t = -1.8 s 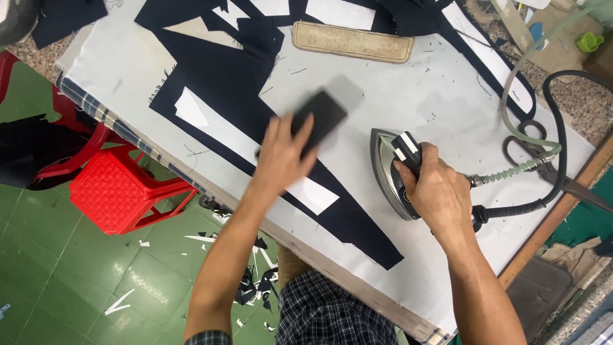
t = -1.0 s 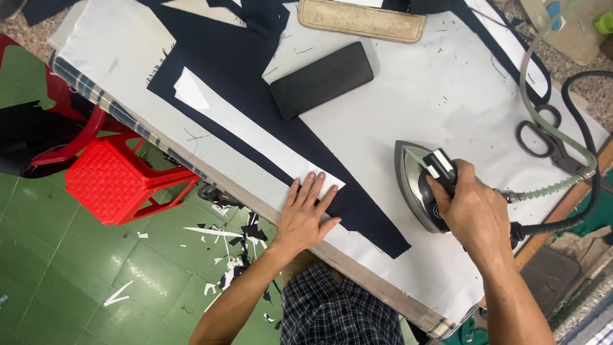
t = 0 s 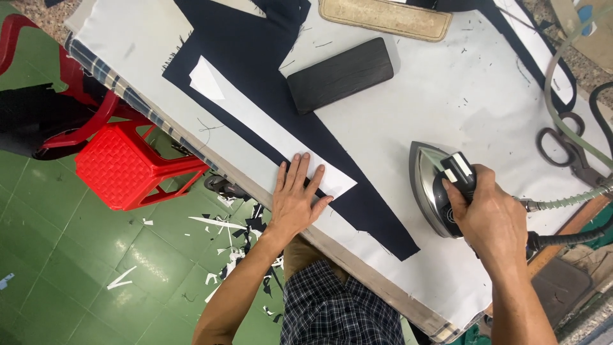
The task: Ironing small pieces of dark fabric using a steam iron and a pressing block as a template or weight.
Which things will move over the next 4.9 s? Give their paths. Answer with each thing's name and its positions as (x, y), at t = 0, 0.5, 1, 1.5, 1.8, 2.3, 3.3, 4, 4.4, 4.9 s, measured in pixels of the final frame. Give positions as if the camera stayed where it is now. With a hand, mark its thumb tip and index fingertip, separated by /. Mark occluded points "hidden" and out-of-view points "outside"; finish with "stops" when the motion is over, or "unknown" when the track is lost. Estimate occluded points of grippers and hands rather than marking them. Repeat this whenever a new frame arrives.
steam iron: (448, 192) (448, 193) (455, 196) (387, 180) (311, 167) (309, 164) (258, 123) (255, 124) (264, 132) (265, 131)
dark rectangular pressing block: (340, 76) (340, 76) (344, 75) (250, 111) (216, 93) (163, 55) (165, 46) (111, 8) (112, 14) (112, 14)
left hand: (332, 196)/(323, 164) (355, 226)/(356, 191) (350, 99)/(350, 60) (260, 132)/(248, 103) (227, 113)/(213, 86) (186, 73)/(151, 43) (174, 64)/(145, 29) (140, 41)/(98, 3) (186, 74)/(166, 40) (200, 103)/(185, 72)
right hand: (448, 187)/(479, 174) (448, 189)/(478, 170) (501, 255)/(494, 213) (368, 184)/(381, 149) (282, 164)/(292, 135) (289, 162)/(312, 150) (226, 113)/(253, 107) (222, 109)/(249, 104) (235, 123)/(262, 119) (229, 121)/(260, 116)

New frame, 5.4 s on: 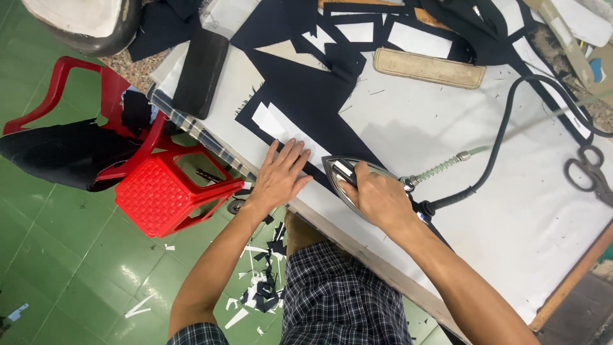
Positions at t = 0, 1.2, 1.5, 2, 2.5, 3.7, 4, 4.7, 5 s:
steam iron: (364, 188) (385, 204) stops
dark rectangular pressing block: (200, 74) (200, 74) (199, 71) (221, 173) (267, 227) (264, 229) (277, 214) (301, 143) (304, 141)
left hand: (314, 177)/(310, 151) (270, 124)/(264, 106) (226, 88)/(200, 58) (210, 177)/(229, 161) (247, 228)/(282, 218) (254, 229)/(278, 218) (279, 219)/(270, 197) (300, 162)/(310, 137) (303, 161)/(309, 131)
right hand: (343, 184)/(362, 179) (364, 201)/(382, 198) (364, 207)/(383, 196) (369, 207)/(378, 185) (365, 208)/(379, 187) (365, 211)/(376, 191) (372, 210)/(381, 192) (364, 203)/(384, 196) (365, 203)/(383, 202)

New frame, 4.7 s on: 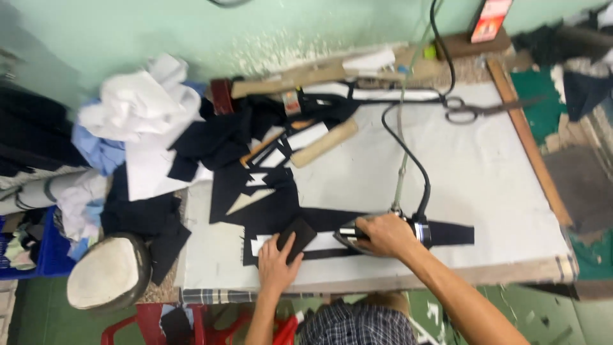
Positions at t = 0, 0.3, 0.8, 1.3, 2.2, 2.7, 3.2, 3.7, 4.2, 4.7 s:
steam iron: (377, 235) (378, 234) (389, 229) (398, 223) (429, 165) (432, 164) (432, 164) (430, 165) (335, 221) (360, 184)
dark rectangular pressing block: (293, 241) (294, 239) (294, 238) (302, 242) (388, 231) (327, 222) (397, 241) (426, 236) stops
long dark fabric piece with white strip: (324, 236) (324, 236) (324, 236) (324, 236) (324, 236) (335, 239) (331, 225) stops
left hand: (301, 253)/(293, 233) (302, 251)/(289, 230) (303, 251)/(291, 230) (310, 254)/(305, 230) (405, 239)/(405, 212) (339, 229)/(332, 209) (417, 240)/(400, 225) (360, 277)/(355, 266) (303, 257)/(290, 243) (320, 254)/(299, 241)
right hand: (356, 242)/(364, 228) (358, 242)/(367, 232) (379, 236)/(378, 224) (384, 225)/(388, 215) (458, 169)/(445, 157) (470, 265)/(455, 234) (470, 190)/(467, 179) (409, 161)/(410, 142) (315, 225)/(316, 208) (339, 176)/(349, 162)

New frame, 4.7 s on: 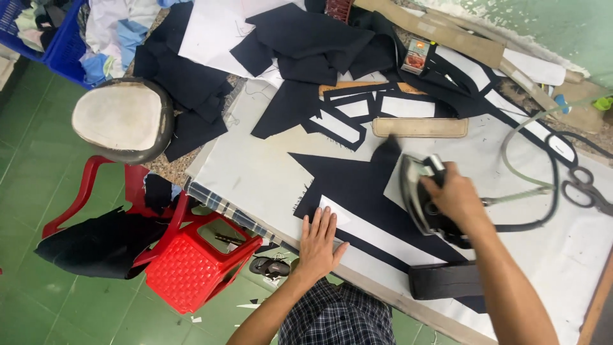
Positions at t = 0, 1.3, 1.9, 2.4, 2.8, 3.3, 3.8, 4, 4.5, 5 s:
steam iron: (431, 199) (404, 224) (398, 226) (391, 227) (385, 227) (380, 225) (379, 224) (377, 223) (368, 217) (390, 227)
left hand: (350, 242)/(335, 215) (351, 241)/(334, 213) (351, 239)/(332, 212) (351, 238)/(333, 212) (353, 239)/(334, 212) (352, 238)/(332, 212) (339, 227)/(324, 202) (340, 227)/(324, 201) (340, 227)/(324, 200) (347, 234)/(330, 212)
right hand: (422, 181)/(440, 172) (399, 228)/(405, 203) (385, 234)/(395, 212) (378, 235)/(387, 214) (375, 232)/(379, 214) (369, 228)/(376, 213) (368, 228)/(376, 213) (365, 226)/(373, 212) (355, 219)/(365, 205) (377, 229)/(389, 214)

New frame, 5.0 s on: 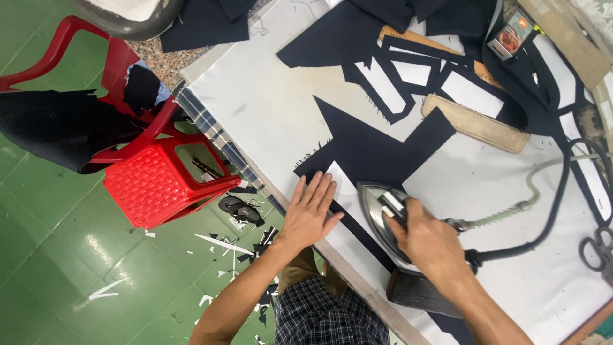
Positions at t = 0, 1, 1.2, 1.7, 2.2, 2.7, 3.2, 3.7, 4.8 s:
steam iron: (397, 222) (391, 221) (390, 221) (381, 210) (379, 207) (375, 203) (372, 198) (370, 199) (344, 188)
left hand: (347, 214)/(337, 183) (343, 213)/(331, 180) (342, 211)/(328, 178) (342, 208)/(331, 176) (344, 205)/(332, 171) (344, 205)/(331, 170) (344, 205)/(331, 169) (339, 205)/(327, 175) (381, 228)/(317, 184)
right hand: (387, 221)/(405, 210) (382, 226)/(396, 212) (380, 225)/(395, 211) (373, 214)/(387, 200) (370, 209)/(385, 196) (367, 204)/(383, 192) (364, 198)/(380, 185) (363, 199)/(379, 185) (329, 170)/(334, 142)

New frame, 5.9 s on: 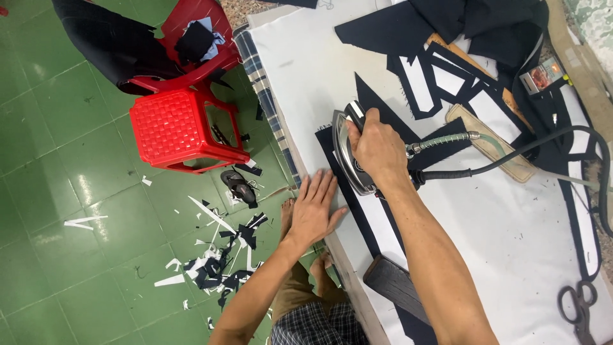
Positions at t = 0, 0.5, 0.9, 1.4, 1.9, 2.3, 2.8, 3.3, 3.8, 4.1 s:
dark rectangular pressing block: (398, 287) (398, 287) (399, 290) (385, 242) stops
left hand: (348, 206)/(336, 177) (385, 266)/(382, 242) (408, 326)/(422, 284) (388, 261)/(404, 235) (397, 271)/(405, 242) (328, 185)/(323, 169) (323, 167)/(299, 146) stops
right hand: (350, 124)/(367, 129) (350, 125)/(366, 129) (347, 123)/(367, 130) (349, 124)/(366, 129) (348, 126)/(366, 125) (352, 128)/(365, 114) (345, 131)/(364, 114) (346, 132)/(364, 120) stops

